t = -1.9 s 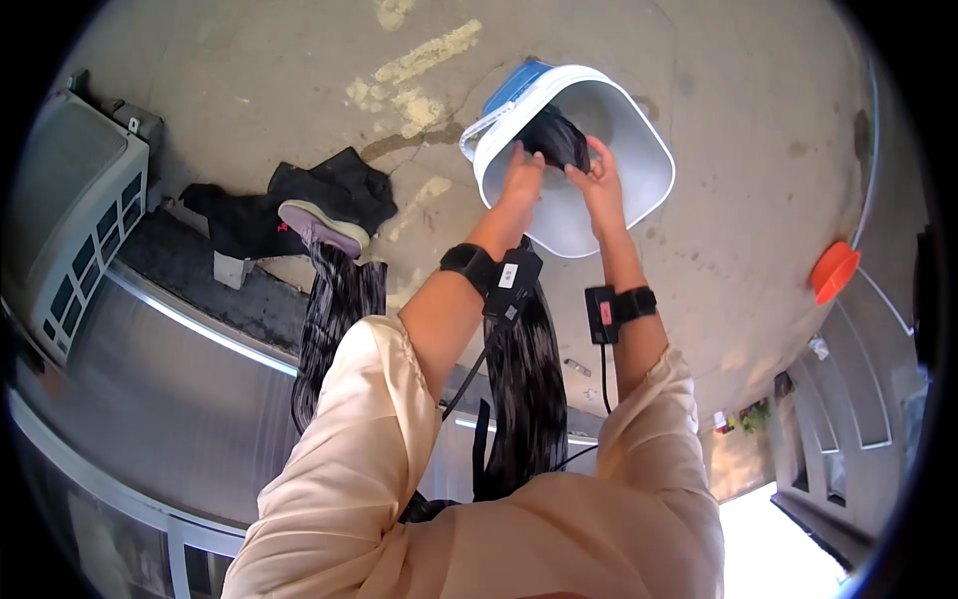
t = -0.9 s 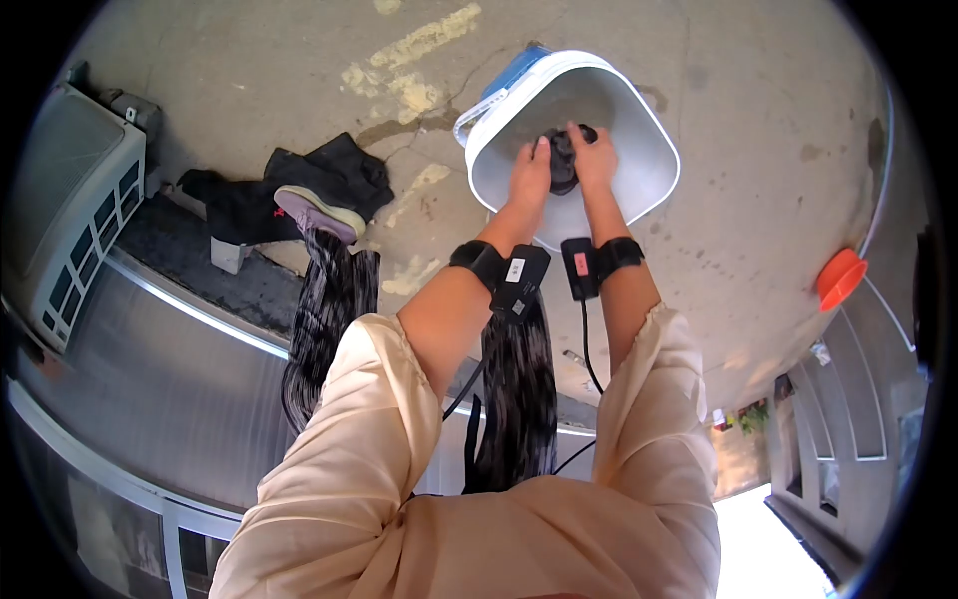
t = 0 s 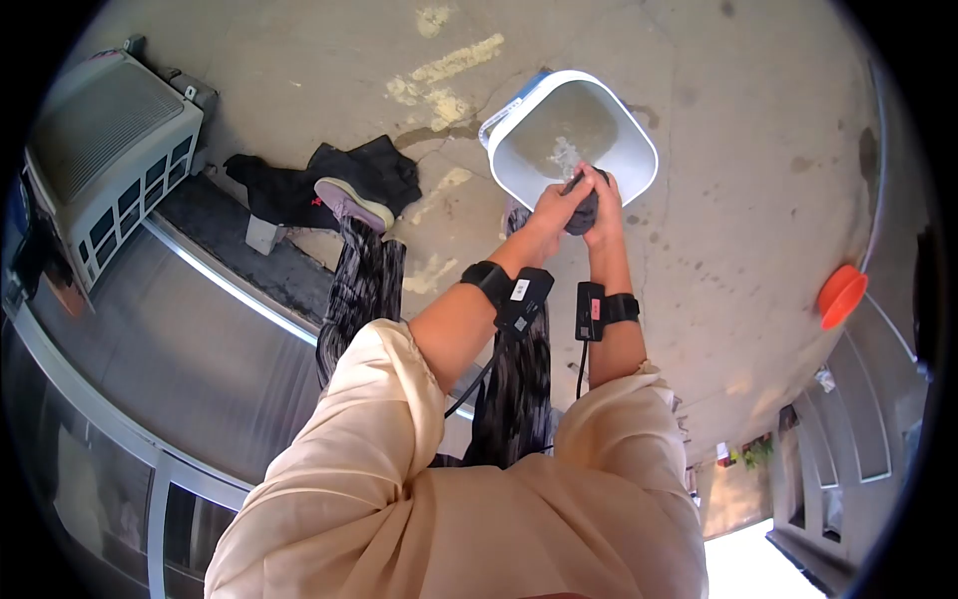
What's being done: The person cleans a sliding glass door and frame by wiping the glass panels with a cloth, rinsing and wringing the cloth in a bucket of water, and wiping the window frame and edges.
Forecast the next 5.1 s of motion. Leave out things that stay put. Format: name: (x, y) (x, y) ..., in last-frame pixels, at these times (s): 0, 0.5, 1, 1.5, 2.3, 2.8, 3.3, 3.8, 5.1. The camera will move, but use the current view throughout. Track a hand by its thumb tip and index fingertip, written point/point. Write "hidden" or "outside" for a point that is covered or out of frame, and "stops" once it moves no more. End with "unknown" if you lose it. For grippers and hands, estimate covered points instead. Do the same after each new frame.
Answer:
dark gray cloth with pink trim: (584, 207) (596, 211) (613, 240) (605, 212) (196, 440) (129, 497) (93, 528) (76, 511) hidden
left hand: (580, 174)/(580, 185) (627, 230)/(624, 219) (635, 266)/(628, 264) (603, 240)/(586, 220) (207, 487)/(166, 414) (125, 501)/(127, 496) (94, 529)/(89, 514) (83, 519)/(83, 511) unknown
right hand: (587, 167)/(586, 166) (587, 166)/(593, 157) (616, 190)/(609, 176) (612, 169)/(616, 166) (202, 457)/(231, 396) (112, 495)/(115, 481) (99, 548)/(86, 523) unknown

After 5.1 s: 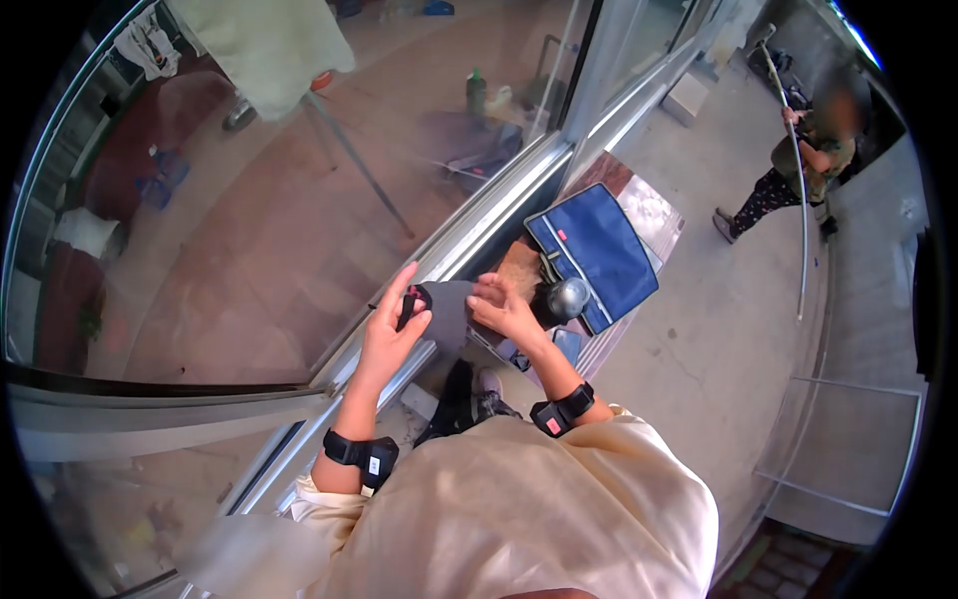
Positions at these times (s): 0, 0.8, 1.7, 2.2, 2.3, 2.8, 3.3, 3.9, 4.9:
dark gray cloth with pink trim: (445, 310) (568, 130) (443, 245) (395, 335) (401, 349) (444, 312) (427, 331) (428, 334) (578, 149)
left hand: (427, 317)/(412, 269) (339, 423)/(330, 399) (327, 430)/(319, 409) (342, 382)/(356, 374) (354, 355)/(379, 350) (429, 307)/(430, 294) (404, 318)/(409, 302) (405, 318)/(411, 297) (446, 335)/(441, 315)
right hand: (469, 305)/(472, 277) (573, 116)/(572, 115) (420, 256)/(434, 245) (415, 309)/(394, 313) (415, 316)/(396, 320) (437, 314)/(453, 287) outside outside (578, 145)/(584, 130)

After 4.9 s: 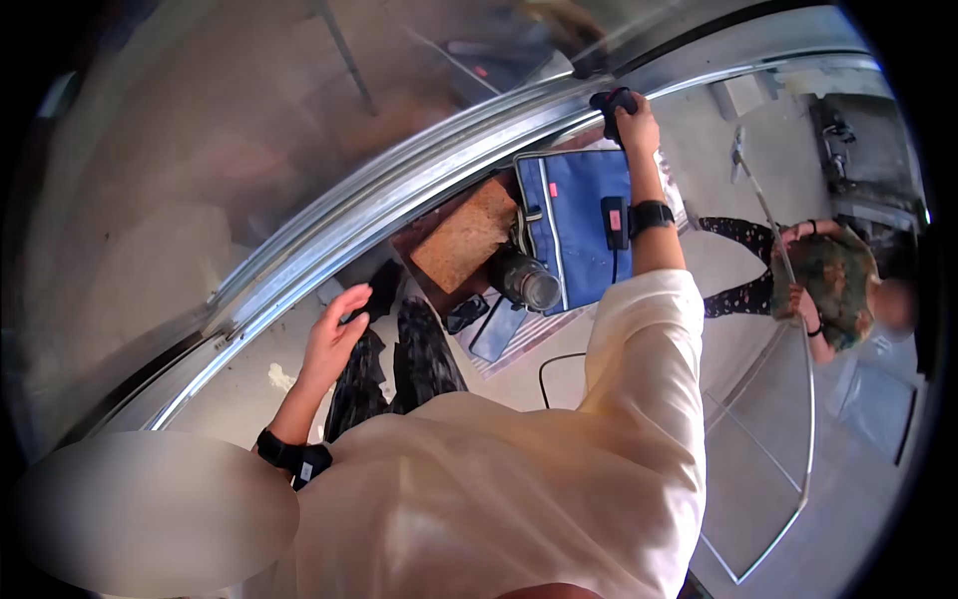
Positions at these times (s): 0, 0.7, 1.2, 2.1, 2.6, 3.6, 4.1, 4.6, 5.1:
dark gray cloth with pink trim: (615, 111) (465, 163) (274, 305) (387, 444) (388, 494) (403, 475) (398, 485) (401, 494) (414, 529)
left hand: (365, 319)/(364, 288) (271, 407)/(274, 383) (215, 462)/(217, 445) (380, 452)/(382, 441) (317, 405)/(323, 397) (397, 478)/(395, 471) (401, 479)/(396, 480) (409, 492)/(399, 489) (420, 533)/(426, 524)
right hand: (617, 107)/(632, 93) (454, 150)/(480, 147) (259, 304)/(281, 282) (396, 455)/(393, 443) (390, 500)/(398, 499) (396, 483)/(399, 482) (408, 487)/(409, 483) (410, 498)/(405, 493) (412, 538)/(416, 529)

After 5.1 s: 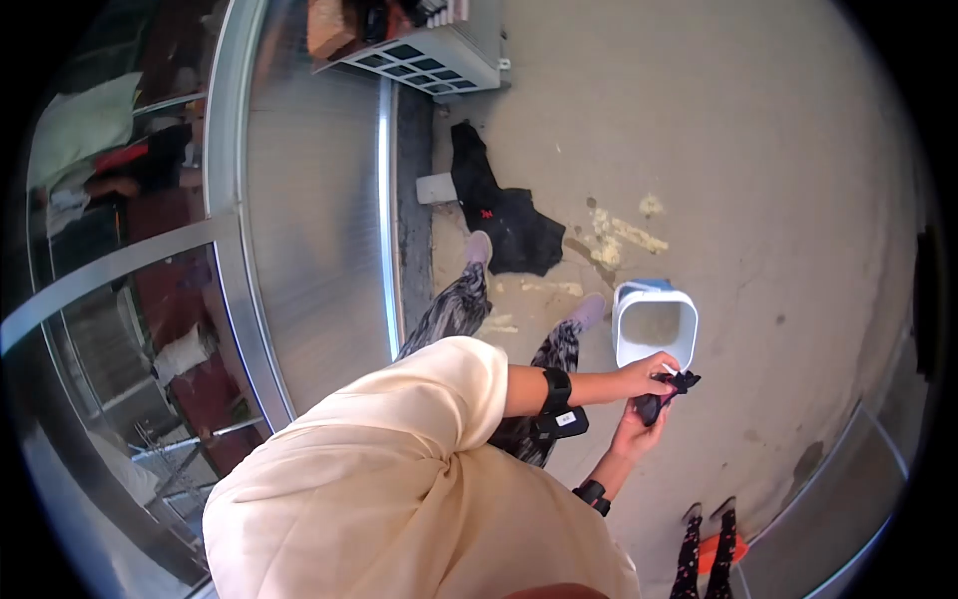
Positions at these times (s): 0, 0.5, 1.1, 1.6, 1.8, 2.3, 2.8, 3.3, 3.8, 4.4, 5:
dark gray cloth with pink trim: (660, 394) (385, 186) (206, 42) outside outside outside outside (231, 27) outside outside (199, 5)
left hand: (668, 393)/(678, 371) (333, 161)/(366, 164) (166, 101)/(175, 82) (225, 140)/(235, 133) (221, 138)/(232, 134) (217, 136)/(229, 132) (219, 140)/(231, 135) (215, 153)/(227, 145) (221, 130)/(233, 124) (218, 125)/(231, 121) (183, 22)/(198, 10)
right hand: (668, 417)/(670, 396) (425, 136)/(437, 134) (203, 32)/(207, 34) outside outside outside outside (229, 33)/(233, 23) outside outside outside

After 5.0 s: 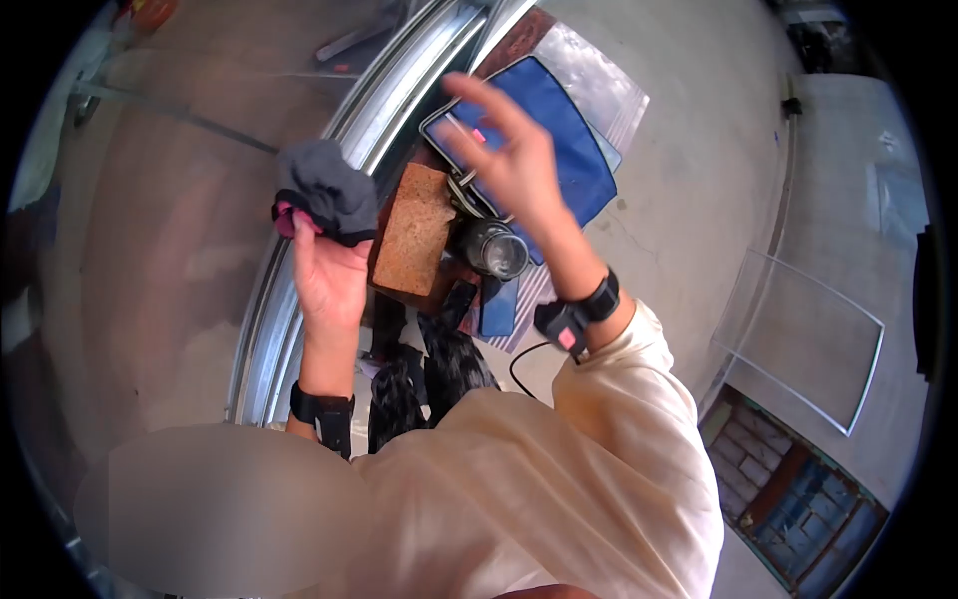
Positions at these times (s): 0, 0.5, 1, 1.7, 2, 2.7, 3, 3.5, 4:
dark gray cloth with pink trim: (326, 192) (275, 255) (290, 256) (413, 121) (485, 10) (464, 14) outside hidden (464, 27)
blue zippered briefcase bag: (536, 150) (515, 156) (572, 153) (584, 146) stops
left hand: (291, 222)/(310, 185) (246, 296)/(258, 254) (267, 295)/(277, 250) (376, 143)/(390, 128) (355, 263)/(344, 213) (310, 368)/(302, 335) (301, 375)/(293, 345) (301, 386)/(293, 354) (318, 389)/(313, 358)
right hand: (445, 130)/(456, 85) (586, 131)/(591, 126) (637, 147)/(643, 147) (401, 133)/(406, 112) outside (457, 11)/outside outside unknown

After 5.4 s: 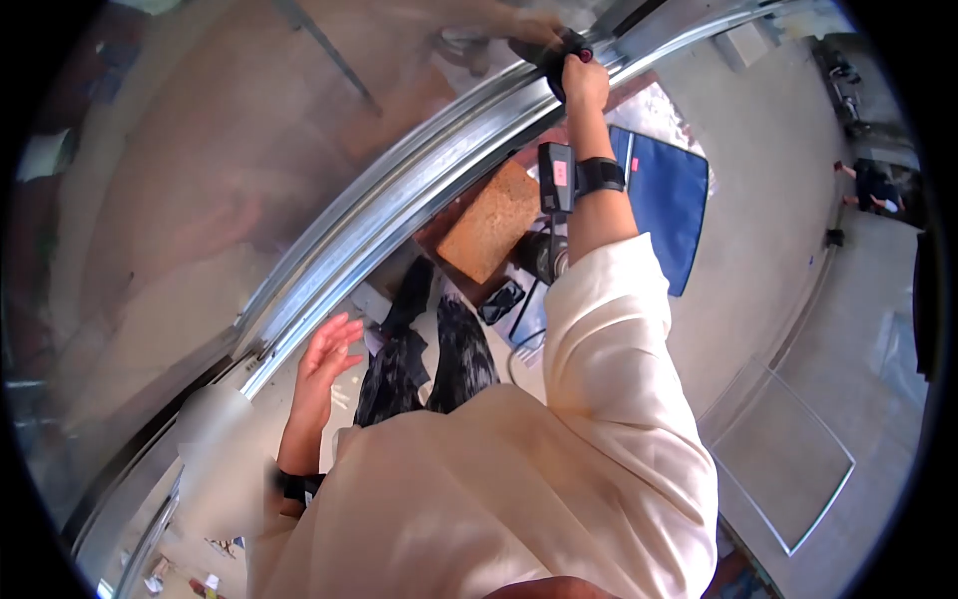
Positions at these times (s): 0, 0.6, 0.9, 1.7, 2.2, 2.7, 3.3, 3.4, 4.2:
dark gray cloth with pink trim: (569, 66) (467, 127) (488, 121) (594, 59) (381, 230) (362, 297) (488, 141) (446, 144) (289, 301)
left hand: (344, 346)/(347, 318) (329, 361)/(332, 334) (331, 357)/(335, 326) (323, 351)/(325, 325) (326, 338)/(319, 302) (338, 315)/(335, 302) (332, 317)/(323, 296) (311, 350)/(305, 332) (262, 427)/(256, 413)
right hand: (567, 55)/(575, 59) (454, 138)/(486, 116) (487, 125)/(511, 97) (595, 48)/(604, 40) (387, 219)/(393, 195) (429, 269)/(387, 256) (485, 138)/(527, 120) (448, 134)/(478, 118) (285, 302)/(309, 268)

